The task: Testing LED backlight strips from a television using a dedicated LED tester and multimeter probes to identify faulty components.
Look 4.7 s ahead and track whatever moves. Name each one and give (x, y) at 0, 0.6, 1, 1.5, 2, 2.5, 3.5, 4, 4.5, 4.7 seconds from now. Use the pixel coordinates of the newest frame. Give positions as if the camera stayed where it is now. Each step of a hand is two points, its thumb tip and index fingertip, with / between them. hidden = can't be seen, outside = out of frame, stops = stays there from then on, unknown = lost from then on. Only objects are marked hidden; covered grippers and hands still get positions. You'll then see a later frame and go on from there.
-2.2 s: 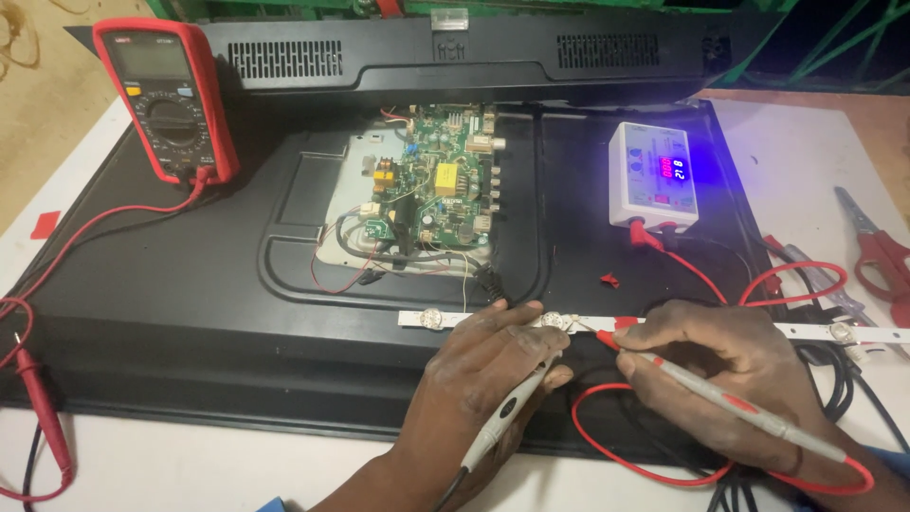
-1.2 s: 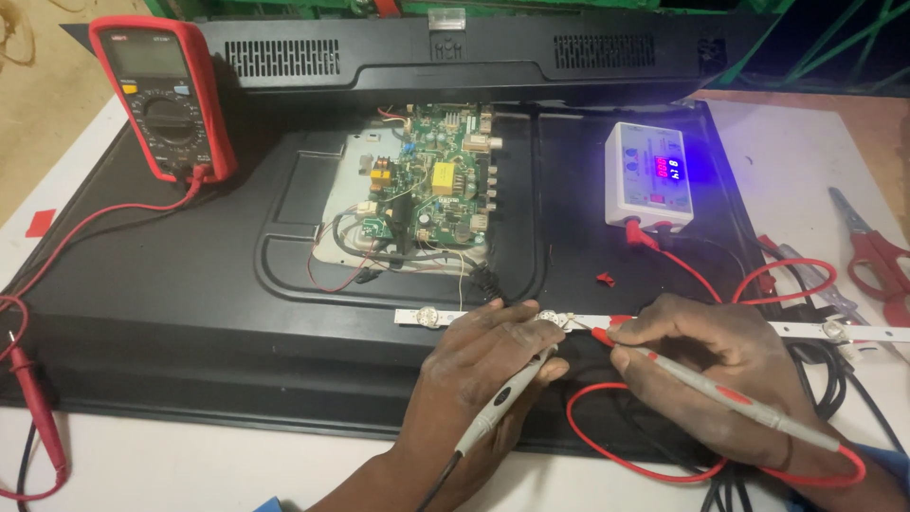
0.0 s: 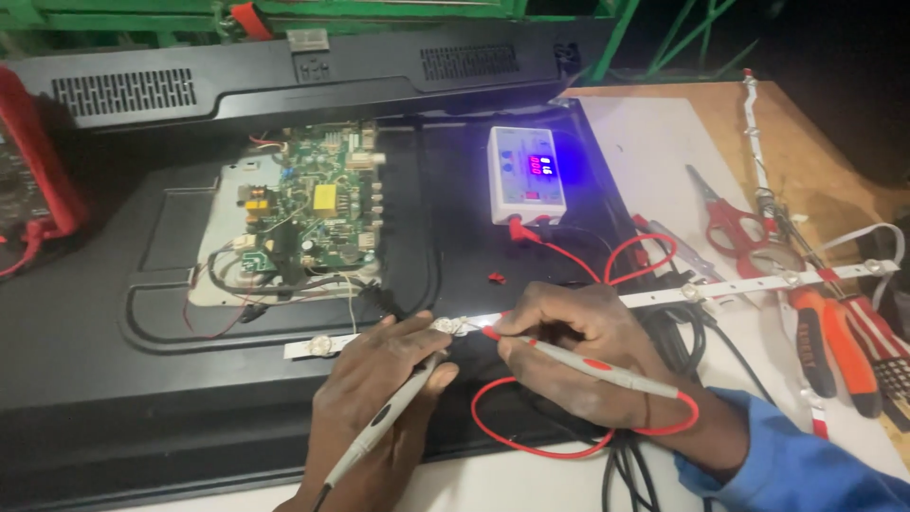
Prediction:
grey test probe with red tip and lead: (576, 361) (576, 359) (584, 361) (590, 361) (588, 361) (588, 364) (588, 366) (591, 373) stops

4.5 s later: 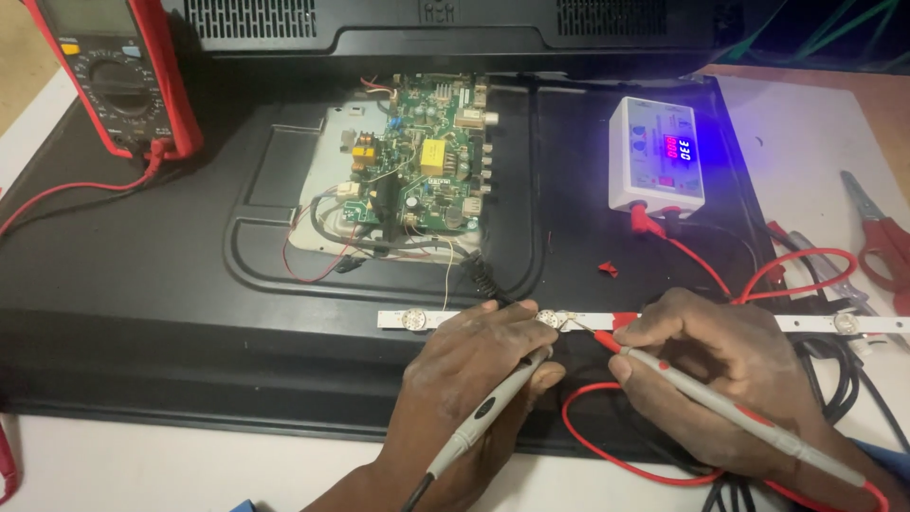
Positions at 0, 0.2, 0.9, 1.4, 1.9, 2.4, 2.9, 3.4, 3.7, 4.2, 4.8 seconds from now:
white LED backlight strip: (779, 323) (781, 323) (780, 325) (780, 327) (779, 327) (779, 327) (780, 327) (768, 325) (766, 321) (757, 330) (763, 329)
grey test probe with red tip and lead: (718, 404) (721, 404) (719, 406) (719, 404) (717, 400) (720, 399) (717, 401) (685, 383) (639, 371) (662, 378) (656, 381)
grey test probe with black lead: (486, 407) (487, 405) (487, 404) (483, 400) (485, 397) (483, 397) (482, 397) (465, 402) (468, 413) (511, 442) (512, 429)
left hand: (556, 367)/(556, 343) (559, 372)/(557, 342) (559, 369)/(558, 343) (554, 364)/(553, 341) (553, 364)/(553, 338) (551, 366)/(553, 335) (549, 366)/(551, 336) (542, 371)/(543, 333) (546, 375)/(546, 338) (564, 399)/(549, 378) (547, 378)/(546, 371)
right hand: (620, 360)/(623, 349) (619, 360)/(623, 350) (620, 363)/(625, 353) (619, 360)/(624, 353) (617, 356)/(628, 353) (616, 356)/(630, 357) (617, 356)/(624, 350) (601, 366)/(610, 311) (623, 327)/(616, 303) (626, 345)/(627, 316) (624, 343)/(621, 323)

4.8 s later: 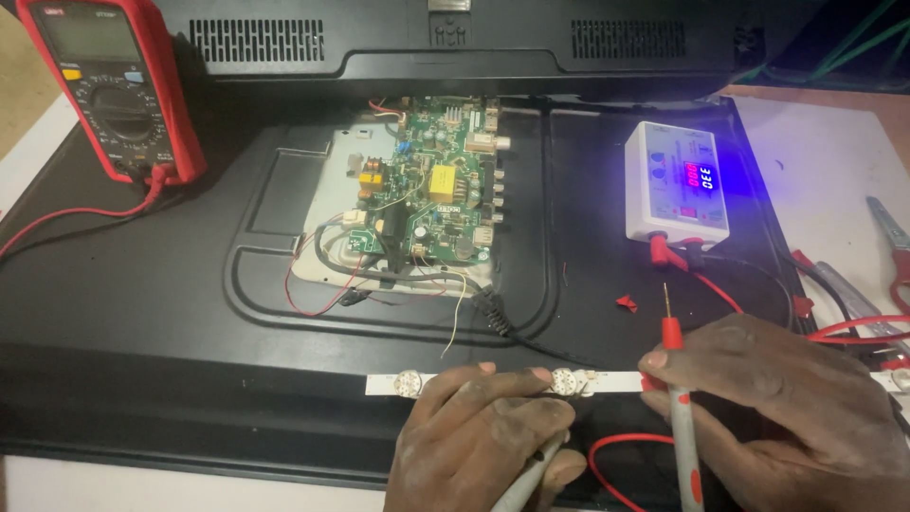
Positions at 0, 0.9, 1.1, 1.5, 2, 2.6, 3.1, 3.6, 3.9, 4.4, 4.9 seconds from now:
white LED backlight strip: (803, 381) (804, 378) (802, 374) (803, 371) (806, 370) (807, 371) (811, 372) (811, 374) (817, 382) (830, 382) (834, 396)
grey test probe with red tip and lead: (682, 431) (670, 432) (668, 431) (748, 450) (730, 447) (729, 447) (726, 448) (724, 451) (728, 456) (747, 465) (721, 437)
grey test probe with black lead: (526, 481) (520, 475) (520, 473) (522, 472) (525, 471) (524, 474) (519, 473) (515, 472) (512, 475) (502, 478) (480, 508)
left hand: (564, 423)/(562, 416) (581, 435)/(567, 405) (579, 428)/(568, 411) (575, 426)/(565, 412) (581, 424)/(565, 410) (581, 423)/(567, 413) (578, 421)/(570, 403) (573, 419)/(570, 397) (571, 420)/(566, 398) (574, 421)/(573, 398) (563, 438)/(571, 400)
right hand: (646, 386)/(644, 365) (644, 394)/(639, 374) (641, 395)/(636, 370) (680, 431)/(656, 388) (654, 420)/(652, 393) (648, 416)/(646, 394) (642, 416)/(643, 395) (644, 413)/(641, 398) (639, 415)/(642, 414) (638, 410)/(648, 414) (654, 408)/(660, 365)

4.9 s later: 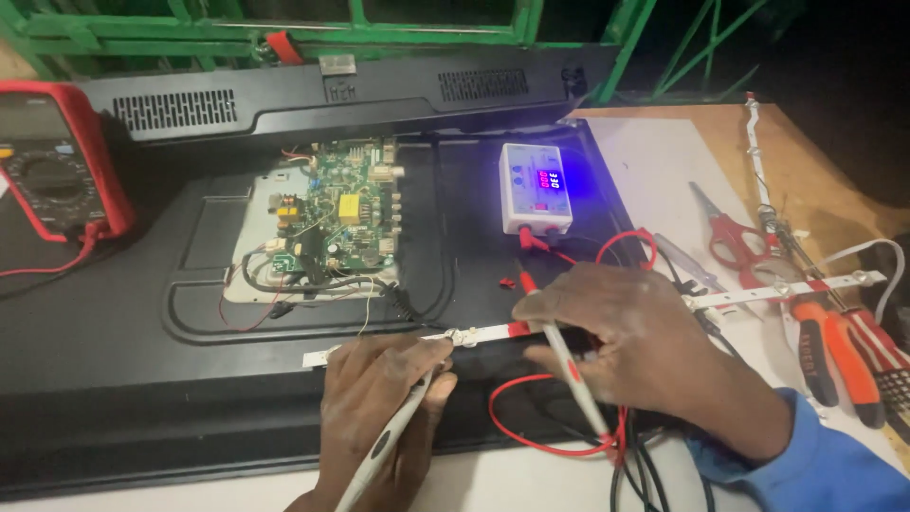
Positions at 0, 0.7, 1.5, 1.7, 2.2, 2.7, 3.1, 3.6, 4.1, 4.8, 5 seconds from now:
white LED backlight strip: (619, 313) (631, 332) (522, 345) (478, 333) (376, 320) (369, 319) (379, 323) (389, 325) (399, 341) (439, 291) (439, 288)
grey test probe with red tip and lead: (566, 363) (588, 348) (670, 273) (695, 249) (713, 233) (689, 231) (692, 232) (600, 309) (583, 353) (610, 336) (608, 336)
grey test probe with black lead: (384, 441) (413, 448) (417, 401) (353, 365) (194, 300) (147, 281) (169, 283) (179, 295) (181, 309) (333, 408) (323, 411)
left hand: (443, 378)/(449, 351) (450, 361)/(448, 318) (427, 343)/(420, 309) (375, 317)/(375, 292) (251, 267)/(260, 268) (205, 255)/(221, 267) (209, 255)/(231, 258) (216, 258)/(237, 253) (223, 262)/(234, 248) (399, 354)/(415, 299) (393, 355)/(424, 295)
right hand: (520, 352)/(520, 319) (542, 326)/(532, 321) (610, 243)/(598, 246) (654, 208)/(618, 226) (677, 181)/(624, 227) (639, 193)/(608, 251) (638, 197)/(615, 242) (535, 339)/(533, 300) (515, 358)/(523, 347) (534, 339)/(556, 340) (534, 340)/(556, 339)

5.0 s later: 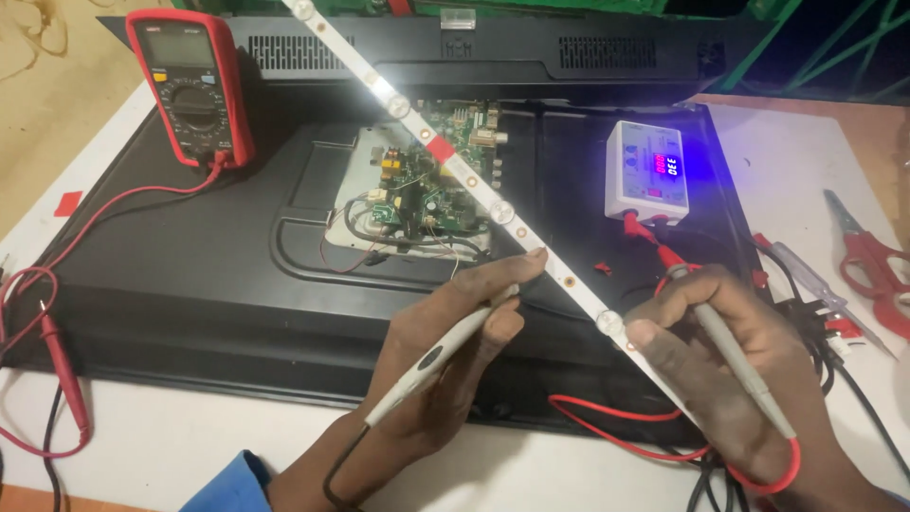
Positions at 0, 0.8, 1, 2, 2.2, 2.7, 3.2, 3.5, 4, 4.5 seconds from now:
white LED backlight strip: (547, 262) (311, 170) (315, 169) (449, 238) (545, 327) (562, 307) (565, 319) (554, 318) (565, 325) (558, 326)
grey test probe with red tip and lead: (725, 341) (709, 366) (713, 352) (702, 370) (672, 393) (659, 390) (673, 398) (665, 365) (655, 398) (660, 407)
grey test probe with black lead: (431, 361) (177, 247) (181, 247) (362, 268) (464, 325) (471, 357) (484, 390) (479, 388) (497, 386) (490, 378)
left hand: (513, 319)/(537, 265) (258, 184)/(290, 138) (259, 186)/(289, 138) (443, 252)/(483, 233) (541, 329)/(576, 304) (530, 345)/(550, 302) (544, 365)/(555, 331) (535, 355)/(545, 323) (550, 358)/(554, 320) (539, 357)/(547, 326)
right hand: (634, 332)/(659, 335) (625, 394)/(648, 383) (646, 385)/(653, 357) (610, 386)/(645, 380) (577, 420)/(629, 404) (582, 394)/(639, 400) (591, 403)/(628, 421) (650, 362)/(637, 309) (603, 374)/(606, 362) (605, 379)/(614, 368)

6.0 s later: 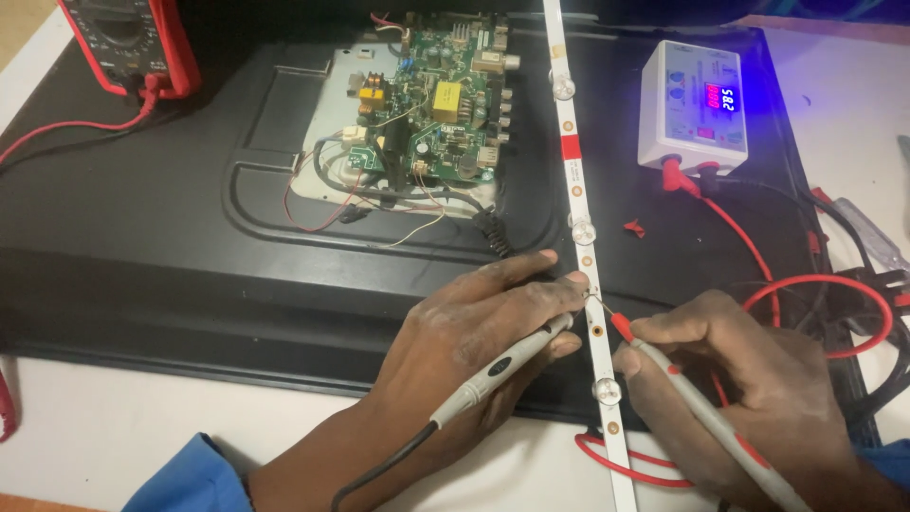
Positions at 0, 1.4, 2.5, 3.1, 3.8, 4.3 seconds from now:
white LED backlight strip: (593, 302) (588, 296) (590, 258) stops
grey test probe with red tip and lead: (694, 398) (679, 386) (712, 61) (702, 55) outside outside
grey test probe with black lead: (500, 367) (506, 357) (474, 348) (477, 337) (766, 242) hidden
left hand: (567, 340)/(572, 299) (579, 341)/(589, 295) (556, 330)/(564, 285) (551, 328)/(552, 280) (771, 323)/(643, 338) outside/(853, 208)
right hand: (634, 361)/(645, 351) (633, 351)/(634, 346) (649, 53)/(679, 42) (659, 54)/(667, 42) outside (889, 122)/(865, 100)

